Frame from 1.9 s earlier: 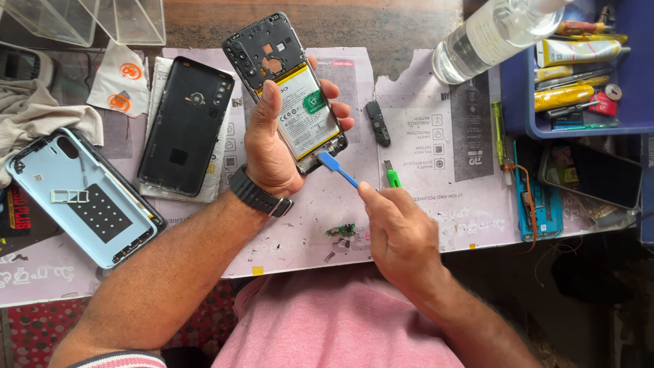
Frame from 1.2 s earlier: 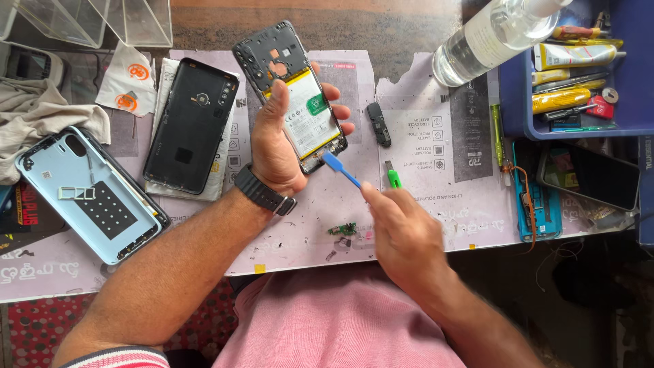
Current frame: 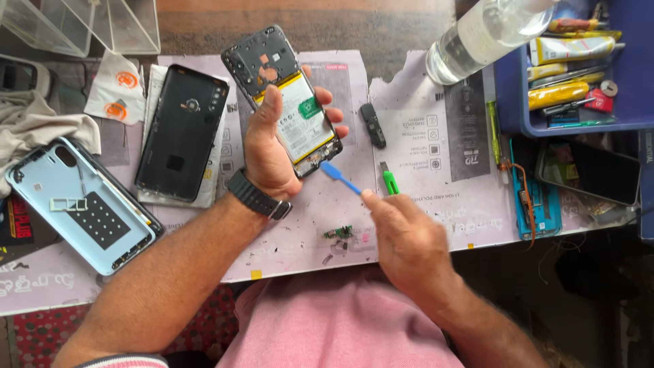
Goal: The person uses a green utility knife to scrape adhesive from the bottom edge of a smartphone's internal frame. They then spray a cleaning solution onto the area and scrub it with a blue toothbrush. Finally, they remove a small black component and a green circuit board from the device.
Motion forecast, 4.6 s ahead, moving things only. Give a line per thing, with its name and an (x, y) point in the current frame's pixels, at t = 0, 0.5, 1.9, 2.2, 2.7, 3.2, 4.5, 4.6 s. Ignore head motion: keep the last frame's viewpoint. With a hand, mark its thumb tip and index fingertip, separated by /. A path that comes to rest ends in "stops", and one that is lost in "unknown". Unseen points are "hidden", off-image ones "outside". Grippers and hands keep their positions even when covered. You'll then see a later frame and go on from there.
blue toothbrush: (353, 188) (349, 182) (346, 182) (351, 178) (340, 185) (343, 183) (372, 178) (361, 172)
right hand: (377, 209)/(366, 187) (369, 208)/(357, 185) (370, 202)/(362, 181) (367, 205)/(358, 184) (362, 207)/(353, 186) (362, 208)/(353, 186) (390, 202)/(383, 182) (384, 201)/(376, 180)

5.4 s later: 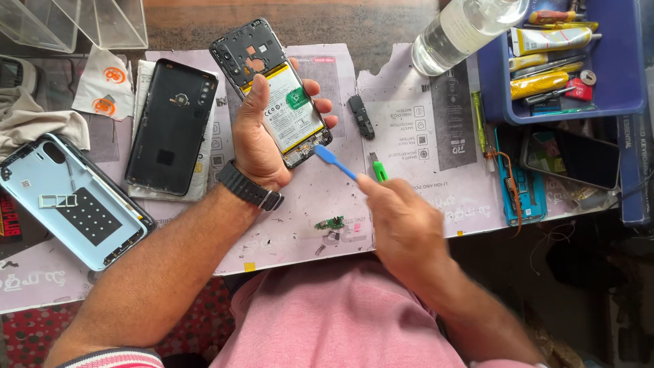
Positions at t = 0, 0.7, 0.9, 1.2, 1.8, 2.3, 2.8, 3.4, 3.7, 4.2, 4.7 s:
blue toothbrush: (349, 174) (332, 175) (334, 170) (316, 180) (333, 169) (334, 176) (337, 178) (334, 175) (337, 181) (335, 170) (318, 176)
left hand: (252, 79)/(294, 66) (252, 81)/(292, 57) (250, 79)/(291, 58) (235, 76)/(289, 58) (237, 77)/(288, 57) (240, 78)/(289, 58) stops
right hand: (371, 197)/(360, 177) (352, 200)/(343, 178) (351, 197)/(339, 176) (344, 198)/(333, 177) (351, 197)/(340, 175) (357, 197)/(348, 176) (358, 198)/(349, 177) (352, 201)/(343, 178) (363, 204)/(351, 183) (357, 195)/(347, 173) (343, 194)/(334, 174)

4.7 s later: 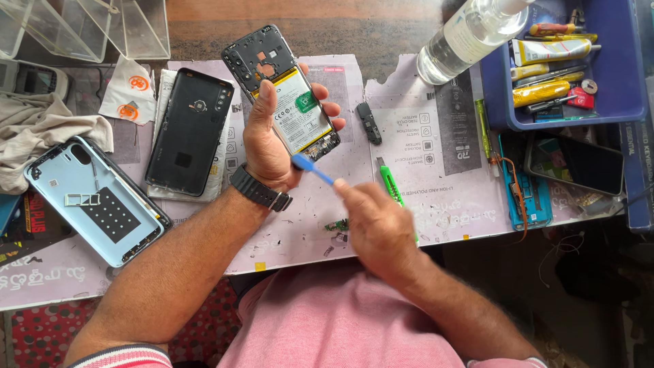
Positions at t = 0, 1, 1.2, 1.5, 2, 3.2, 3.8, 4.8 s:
blue toothbrush: (328, 180) (347, 170) (346, 174) (345, 170) (343, 179) (337, 180) (347, 173) (344, 173)
right hand: (351, 197)/(344, 177) (367, 198)/(358, 176) (362, 200)/(354, 178) (366, 196)/(357, 174) (366, 198)/(357, 177) (353, 203)/(344, 182) stops

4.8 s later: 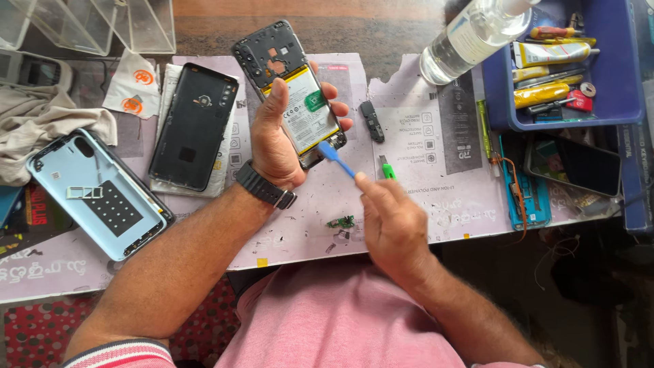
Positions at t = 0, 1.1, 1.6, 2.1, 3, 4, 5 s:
blue toothbrush: (348, 171) (351, 173) (344, 181) (353, 182) (446, 145) stops
green utility knife: (389, 173) (389, 173) (389, 173) (389, 173) (395, 166) (407, 138) (433, 127)
left hand: (272, 83)/(312, 68) (273, 85)/(311, 69) (272, 85)/(311, 69) (272, 83)/(312, 67) (277, 77)/(315, 77) (285, 81)/(326, 84) (258, 103)/(297, 101)
right hand: (361, 198)/(354, 180) (367, 200)/(361, 177) (360, 204)/(353, 181) (379, 204)/(371, 186) (401, 180)/(408, 180) (435, 165)/(420, 142) (446, 142)/(444, 113)

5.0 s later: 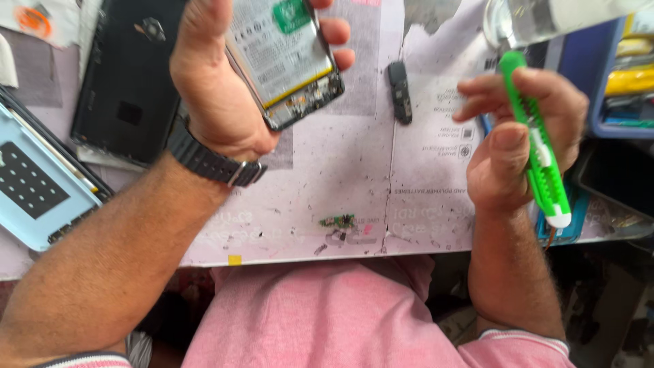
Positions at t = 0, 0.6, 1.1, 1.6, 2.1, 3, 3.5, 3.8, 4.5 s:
opened smartphone with exposed battery: (271, 31) (299, 26) (303, 22) (294, 20) (293, 23) (300, 22) (302, 5) (299, 22) (294, 23)
green utility knife: (534, 138) (470, 116) (446, 135) (427, 147) (417, 125) (467, 101) (497, 167) (461, 155) hidden
left hand: (203, 13)/(285, 17) outside/(347, 2) outside/(348, 2) outside outside/(339, 4) outside/(343, 9) outside outside/(340, 2) outside/(341, 0)
right hand: (514, 137)/(521, 83) (409, 136)/(407, 108) (386, 142)/(392, 116) (372, 148)/(375, 126) (363, 139)/(368, 120) (415, 115)/(415, 98) (459, 133)/(470, 110) (469, 138)/(467, 107) (414, 98)/(412, 79)

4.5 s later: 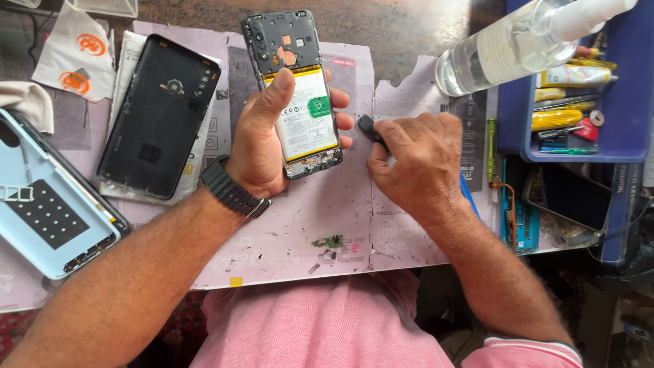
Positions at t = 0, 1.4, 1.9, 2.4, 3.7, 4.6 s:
opened smartphone with exposed battery: (293, 96) (297, 95) (300, 91) (298, 94) (289, 96) (302, 153)
small black phone component: (372, 131) (355, 144) (347, 143) (359, 143) (351, 151) (339, 187)
left hand: (277, 73)/(325, 77) (282, 75)/(322, 75) (285, 73)/(325, 72) (285, 75)/(323, 74) (281, 75)/(320, 80) (264, 119)/(318, 124)
right hand: (383, 142)/(380, 129) (374, 145)/(360, 116) (366, 150)/(360, 121) (369, 148)/(368, 133) (346, 163)/(366, 155) (343, 187)/(346, 175)

